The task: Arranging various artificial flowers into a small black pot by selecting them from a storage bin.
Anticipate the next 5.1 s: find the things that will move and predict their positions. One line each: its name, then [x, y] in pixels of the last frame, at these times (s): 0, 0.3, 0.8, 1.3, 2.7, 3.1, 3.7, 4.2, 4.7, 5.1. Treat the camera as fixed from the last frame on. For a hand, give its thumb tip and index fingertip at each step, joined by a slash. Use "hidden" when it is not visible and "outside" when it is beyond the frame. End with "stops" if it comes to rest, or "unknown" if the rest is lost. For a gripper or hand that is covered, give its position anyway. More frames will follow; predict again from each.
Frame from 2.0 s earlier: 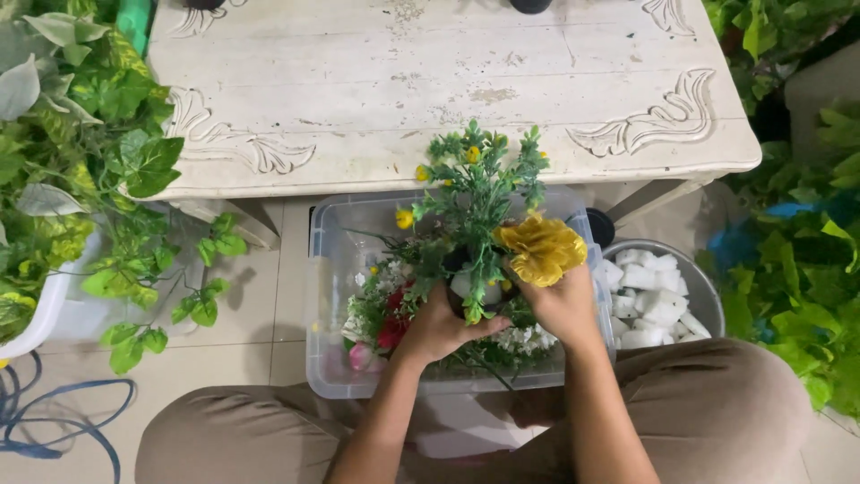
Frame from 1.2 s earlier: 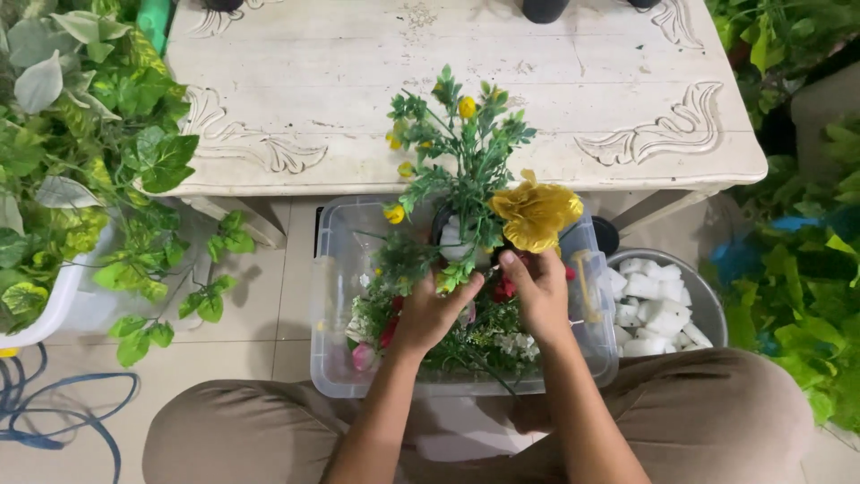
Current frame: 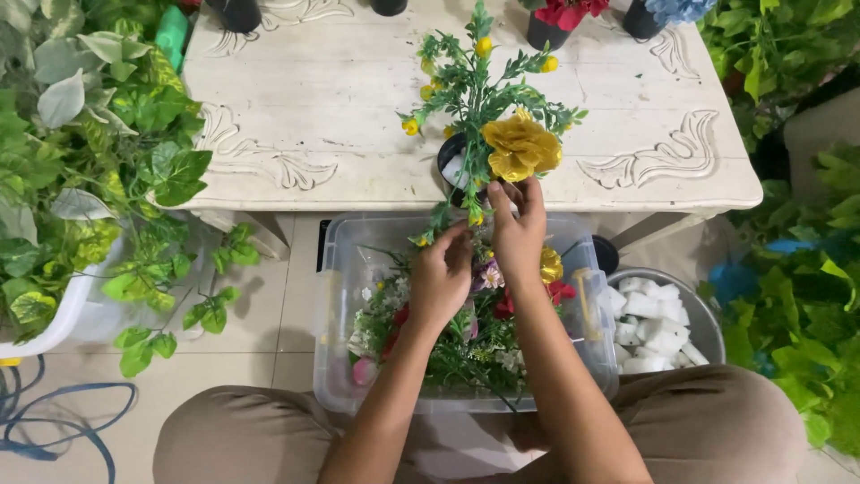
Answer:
dark red flower cluster: [396, 329] [396, 329] [396, 329] [396, 329] [396, 329] [396, 329] [396, 329] [396, 329] [373, 315] [420, 329]
white blossom sprig: [509, 360] [509, 360] [509, 360] [509, 360] [509, 360] [531, 358] [543, 329] [524, 328] [493, 362] [500, 352]
left hand: [467, 245]/[468, 226] [457, 267]/[474, 264] [469, 287]/[477, 278] [467, 322]/[460, 311] [487, 380]/[492, 374] [442, 309]/[440, 305] [486, 277]/[460, 331] [488, 313]/[463, 349] [441, 361]/[426, 298] [382, 296]/[381, 284]
right hand: [493, 184]/[504, 169] [499, 187]/[512, 172] [512, 272]/[509, 256] [491, 296]/[499, 269] [516, 351]/[518, 327] [530, 365]/[535, 328] [557, 316]/[536, 296] [543, 311]/[521, 308] [453, 352]/[449, 344] [480, 353]/[483, 329]

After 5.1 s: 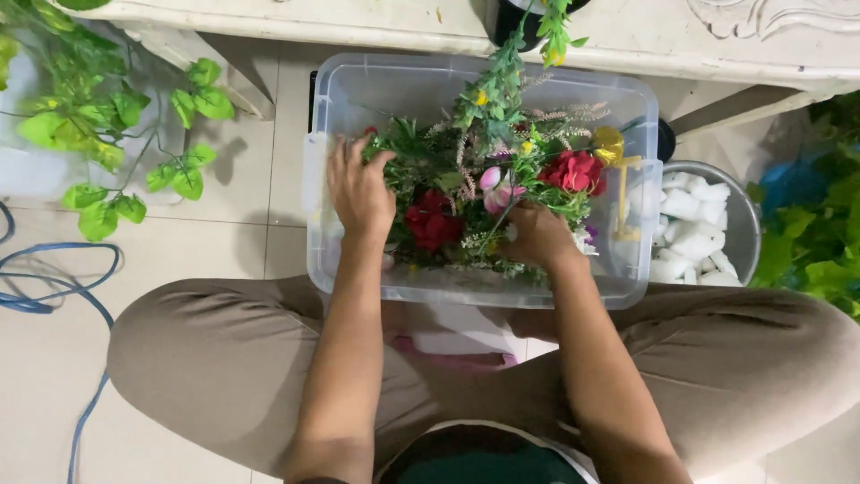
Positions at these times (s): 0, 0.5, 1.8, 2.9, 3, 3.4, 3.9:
dark red flower cluster: [431, 221] [424, 229] [423, 154] [483, 168] [496, 164] [497, 173] [459, 142]
left hand: [387, 177]/[387, 161] [419, 208]/[432, 203] [412, 165]/[401, 148] [441, 156]/[445, 170] [457, 185]/[459, 190] [457, 191]/[462, 173] [447, 150]/[449, 122]
right hand: [497, 252]/[502, 224] [433, 228]/[428, 216] [486, 230]/[465, 220] [483, 187]/[485, 180] [492, 172]/[493, 169] [550, 158]/[498, 136] [526, 182]/[518, 133]

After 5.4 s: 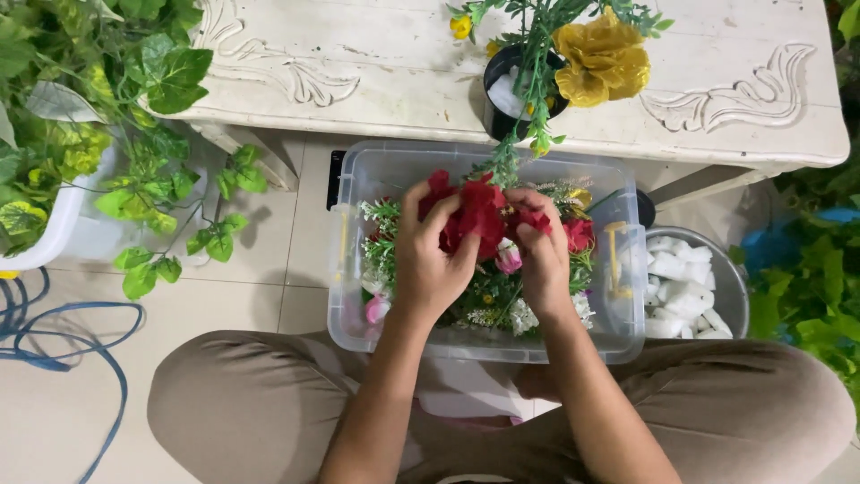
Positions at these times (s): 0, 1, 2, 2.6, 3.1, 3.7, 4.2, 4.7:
small black pot with yellow flowers and greenery: [521, 86] [521, 86] [511, 116] [491, 222] [496, 236] stops
dark red flower cluster: [477, 215] [502, 201] [572, 240] [568, 210] [561, 230] [541, 234] [535, 233] [518, 238]
left hand: [480, 222]/[469, 195] [490, 154]/[467, 90] [555, 155]/[494, 117] [525, 252]/[486, 207] [536, 276]/[483, 215] [536, 266]/[483, 213] [537, 268]/[483, 207] [529, 271]/[481, 214]
right hand: [520, 223]/[510, 190] [500, 217]/[506, 170] [571, 243]/[565, 201] [566, 216]/[563, 197] [557, 233]/[555, 225] [542, 244]/[541, 246] [545, 237]/[540, 236] [524, 248]/[537, 250]

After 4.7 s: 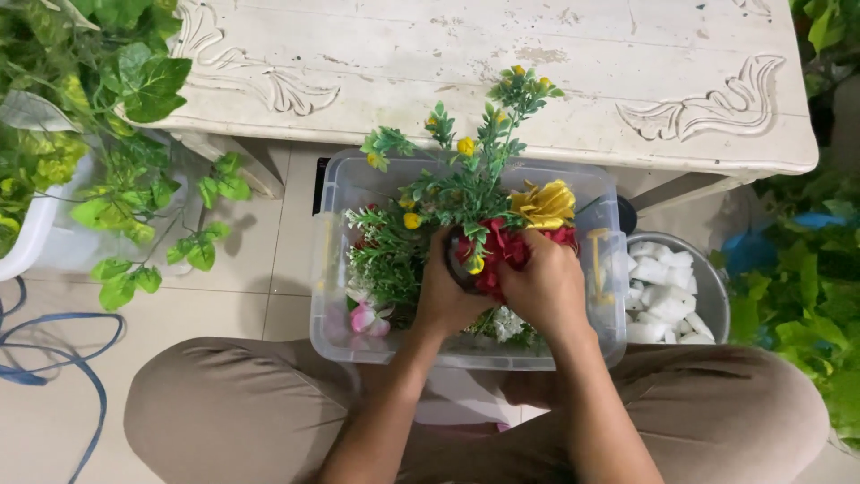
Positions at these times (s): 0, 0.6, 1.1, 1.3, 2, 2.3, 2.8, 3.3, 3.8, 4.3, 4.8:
small black pot with yellow flowers and greenery: [473, 247] [474, 248] [466, 241] [462, 238] [456, 237] [451, 233] [449, 230] [434, 226] [439, 229] [443, 230] [454, 233]
dark red flower cluster: [497, 253] [482, 256] [472, 253] [467, 253] [462, 240] [443, 236] [453, 239] [439, 234] [445, 237] [446, 229] [454, 233]
left hand: [508, 286]/[460, 229] [500, 284]/[487, 248] [453, 256]/[465, 233] [448, 247]/[454, 237] [450, 227]/[438, 217] [440, 233]/[427, 225] [461, 250]/[445, 223] [447, 246]/[442, 228] [448, 236]/[431, 218] [471, 237]/[447, 220] [480, 247]/[460, 227]
right hand: [502, 262]/[516, 264] [490, 272]/[504, 264] [483, 279]/[492, 272] [488, 271]/[503, 261] [472, 263]/[481, 230] [470, 251]/[481, 230] [519, 253]/[497, 233] [537, 229]/[516, 220] [502, 252]/[494, 238] [477, 278]/[486, 277] [488, 253]/[487, 234]

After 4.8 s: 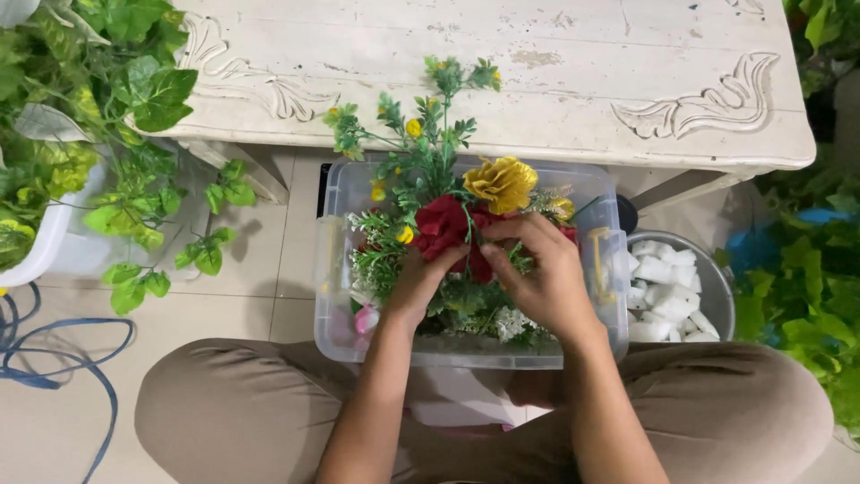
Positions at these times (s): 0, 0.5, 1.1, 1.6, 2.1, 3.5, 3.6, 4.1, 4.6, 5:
left hand: [480, 245]/[461, 226] [449, 229]/[453, 231] [433, 238]/[452, 241] [452, 217]/[410, 202] [464, 209]/[402, 198] [464, 242]/[442, 199] [471, 205]/[411, 198] [482, 224]/[419, 197] [479, 232]/[427, 190] [464, 208]/[405, 192]
right hand: [487, 249]/[485, 231] [498, 244]/[483, 237] [506, 244]/[499, 215] [484, 243]/[496, 228] [475, 249]/[483, 230] [477, 241]/[492, 227] [478, 244]/[494, 229] [501, 231]/[490, 222] [494, 233]/[495, 228] [533, 224]/[513, 206]

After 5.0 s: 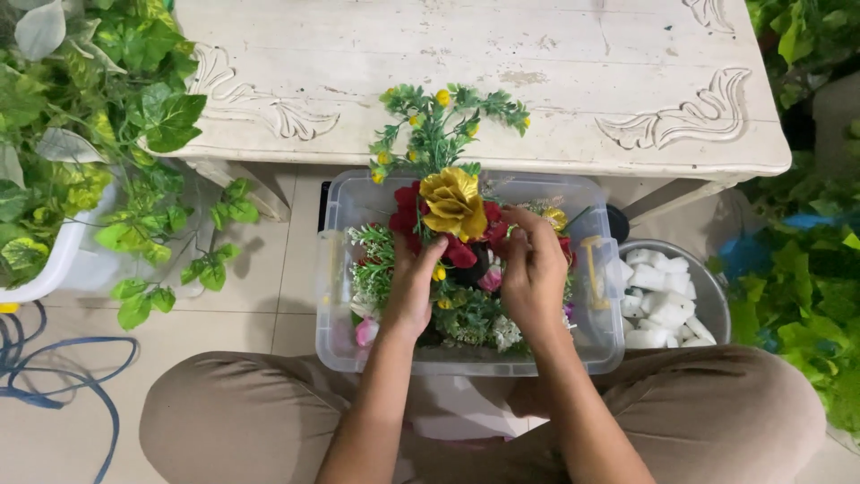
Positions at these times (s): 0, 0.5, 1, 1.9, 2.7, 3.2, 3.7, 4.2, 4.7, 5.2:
small black pot with yellow flowers and greenery: [457, 234] [463, 227] [472, 219] [483, 226] [431, 224] [452, 222] [470, 140] [481, 104] [511, 101] [511, 101]
dark red flower cluster: [441, 226] [440, 216] [447, 209] [467, 218] [436, 215] [442, 204] [466, 105] [483, 55] [536, 53] [536, 53]
left hand: [457, 214]/[402, 202] [435, 229]/[407, 200] [463, 244]/[412, 198] [444, 245]/[434, 206] [458, 260]/[430, 205] [469, 246]/[427, 196] [484, 159]/[442, 138] [482, 148]/[456, 119] [467, 178]/[458, 146] [404, 248]/[377, 215]
right hand: [524, 229]/[504, 212] [474, 254]/[492, 214] [468, 257]/[512, 214] [489, 262]/[522, 213] [508, 246]/[521, 196] [472, 260]/[504, 195] [491, 168]/[520, 132] [495, 143]/[517, 116] [496, 161]/[571, 119] [427, 247]/[429, 226]

